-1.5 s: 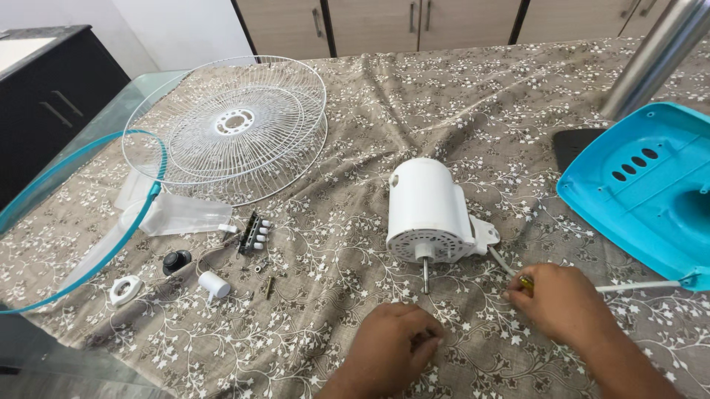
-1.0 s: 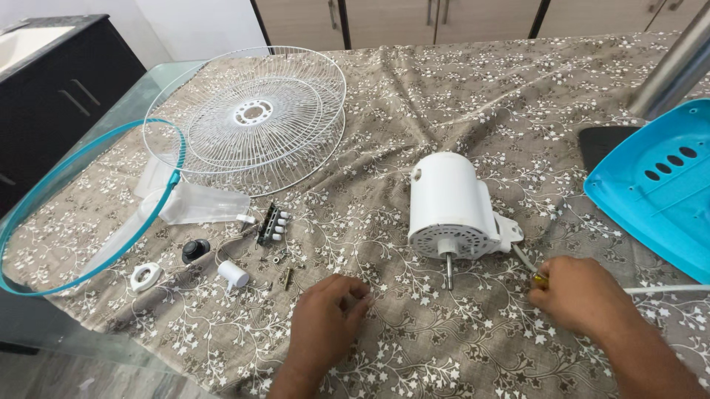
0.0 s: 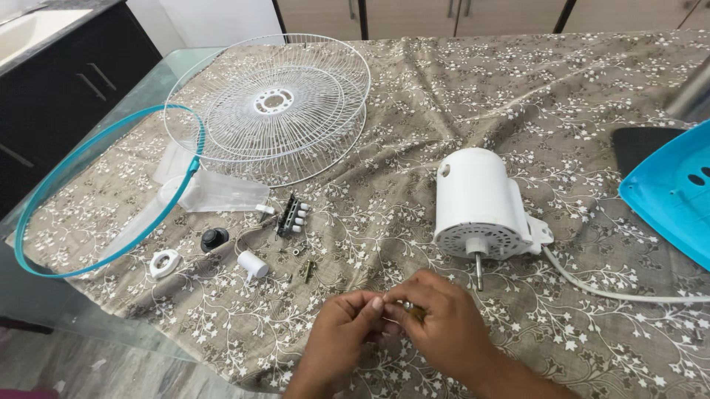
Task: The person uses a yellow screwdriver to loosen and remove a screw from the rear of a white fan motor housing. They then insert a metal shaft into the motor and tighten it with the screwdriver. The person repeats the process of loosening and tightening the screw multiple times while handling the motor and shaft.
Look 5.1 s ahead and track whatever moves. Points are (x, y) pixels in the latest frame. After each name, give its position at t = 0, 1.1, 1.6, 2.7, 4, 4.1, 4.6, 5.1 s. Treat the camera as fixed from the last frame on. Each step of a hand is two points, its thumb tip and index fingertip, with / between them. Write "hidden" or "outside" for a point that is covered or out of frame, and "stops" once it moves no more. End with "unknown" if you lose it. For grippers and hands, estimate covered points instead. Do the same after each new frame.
yellow screwdriver: (413, 313) hidden hidden (433, 316) (503, 312) (505, 313) (510, 267) (523, 269)
left hand: (379, 300)/(392, 309) (361, 308)/(360, 278) (364, 302)/(360, 295) (409, 306)/(417, 308) (456, 255)/(449, 250) (459, 251)/(452, 246) (486, 242)/(477, 237) (492, 241)/(477, 227)
right hand: (386, 309)/(388, 296) (392, 301)/(393, 286) (391, 303)/(394, 293) (424, 316)/(425, 301) (481, 254)/(473, 264) (481, 251)/(474, 262) (483, 261)/(477, 266) (494, 264)/(489, 264)

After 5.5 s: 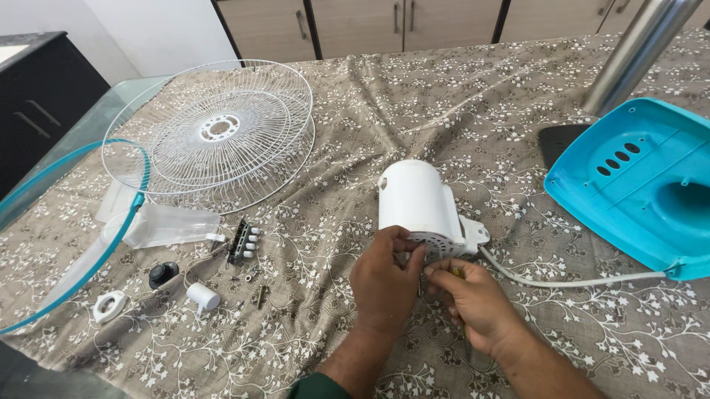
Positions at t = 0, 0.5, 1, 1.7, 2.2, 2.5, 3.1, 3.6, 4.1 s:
yellow screwdriver: (458, 274) (460, 296) (467, 291) (444, 294) (437, 297) (461, 299) (434, 265) (423, 252) (424, 253)
left hand: (423, 248)/(402, 235) (420, 246)/(385, 214) (415, 249)/(390, 215) (412, 248)/(388, 216) (415, 249)/(390, 216) (412, 248)/(388, 215) (418, 300)/(381, 223) stops
right hand: (432, 271)/(430, 273) (440, 271)/(435, 269) (466, 264)/(465, 275) (459, 298)/(443, 289) (451, 301)/(431, 295) (462, 303)/(450, 303) (422, 258)/(428, 242) (414, 256)/(427, 245) (411, 252)/(426, 244)

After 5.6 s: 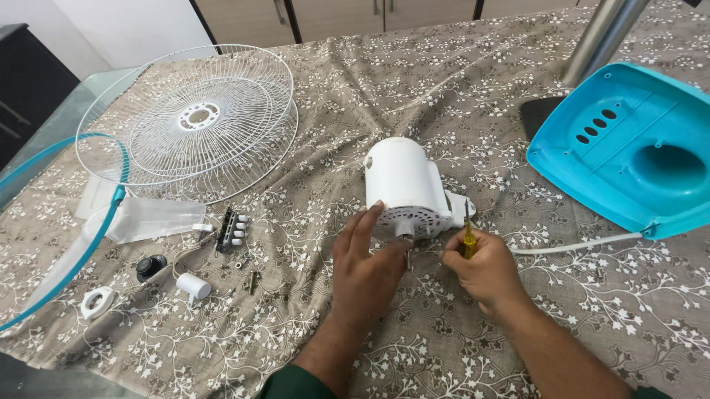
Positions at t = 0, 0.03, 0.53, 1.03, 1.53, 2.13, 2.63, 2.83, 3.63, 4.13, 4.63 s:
yellow screwdriver: (468, 235) (468, 235) (468, 237) (453, 227) (458, 217) (455, 205) (442, 210) (448, 207) (449, 210) (460, 205) (456, 253)
white fan motor: (404, 187) (405, 187) (414, 172) (418, 168) (414, 168) (403, 166) (407, 160) stops
left hand: (407, 259)/(403, 243) (406, 258)/(404, 247) (414, 208)/(411, 200) (427, 206)/(406, 164) (429, 212)/(411, 157) (405, 192)/(374, 152) (423, 188)/(402, 161) (429, 206)/(403, 168) (423, 192)/(435, 204) (418, 194)/(429, 198) (412, 196)/(424, 200)
right hand: (443, 256)/(448, 253) (443, 256)/(448, 253) (443, 255)/(447, 253) (439, 249)/(431, 226) (443, 238)/(435, 218) (439, 229)/(438, 199) (428, 232)/(420, 215) (433, 229)/(423, 218) (432, 224)/(428, 225) (454, 222)/(452, 216) (463, 268)/(464, 255)

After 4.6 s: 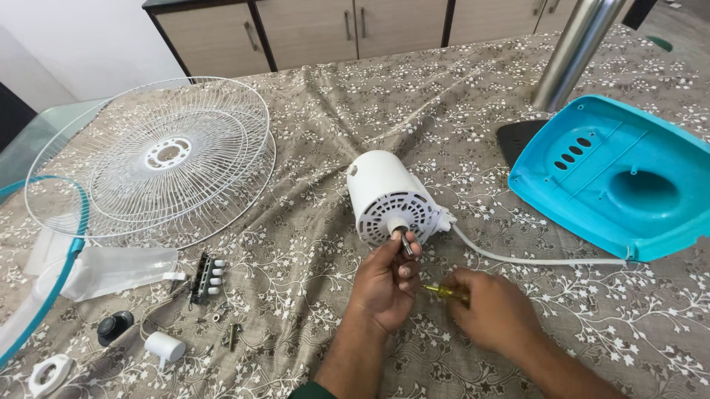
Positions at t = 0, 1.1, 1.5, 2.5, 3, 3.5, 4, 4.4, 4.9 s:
yellow screwdriver: (442, 290) (440, 287) (441, 279) (439, 316) stops
white fan motor: (390, 199) (385, 201) (383, 202) (385, 217) (380, 217) (379, 219) (357, 229) (357, 232) (361, 222)
left hand: (394, 235)/(406, 239) (383, 239)/(396, 242) (383, 239)/(396, 242) (400, 242)/(407, 246) (394, 245)/(401, 248) (392, 250)/(399, 252) (373, 277)/(386, 275) (370, 284)/(388, 292) (376, 266)/(384, 285)
right hand: (450, 305)/(450, 290) (448, 291)/(443, 274) (443, 295)/(445, 273) (417, 229)/(417, 221) (409, 228)/(406, 215) (400, 232)/(405, 219) (369, 259)/(377, 251) (368, 270)/(375, 263) (377, 258)/(382, 247)

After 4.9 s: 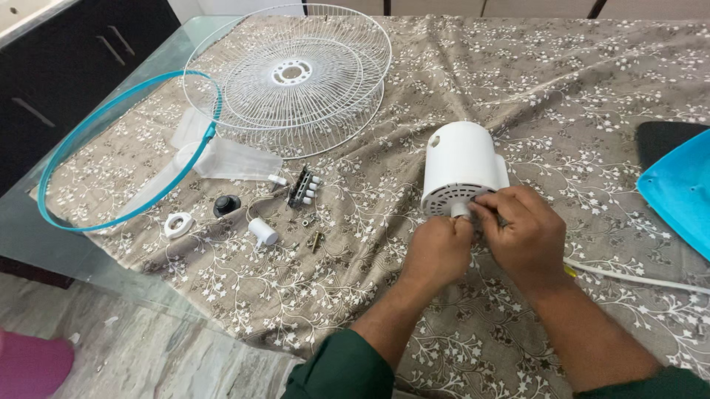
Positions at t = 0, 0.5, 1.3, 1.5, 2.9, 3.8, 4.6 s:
left hand: (465, 216)/(464, 239) (480, 200)/(485, 224) (482, 195)/(492, 223) stops
right hand: (471, 207)/(481, 198) (491, 185)/(500, 175) (491, 180)/(504, 170) (492, 180)/(502, 173) (490, 189)/(498, 179) stops

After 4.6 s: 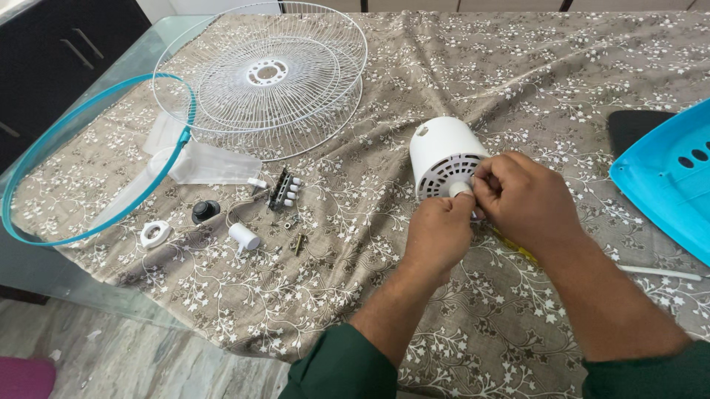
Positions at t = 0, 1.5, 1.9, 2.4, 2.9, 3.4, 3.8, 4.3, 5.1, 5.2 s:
left hand: (468, 192)/(479, 221) (467, 194)/(480, 222) (466, 195)/(479, 222) (468, 196)/(481, 223) (468, 195)/(481, 222) (466, 200)/(479, 226) (471, 200)/(483, 228) (473, 198)/(485, 225) (416, 207)/(427, 231) (390, 207)/(394, 224)
right hand: (475, 184)/(484, 177) (471, 186)/(478, 174) (473, 185)/(482, 179) (478, 183)/(481, 173) (477, 186)/(484, 177) (478, 187)/(481, 178) (480, 189)/(490, 182) (480, 190)/(486, 185) (467, 256)/(475, 237) (466, 256)/(476, 242)

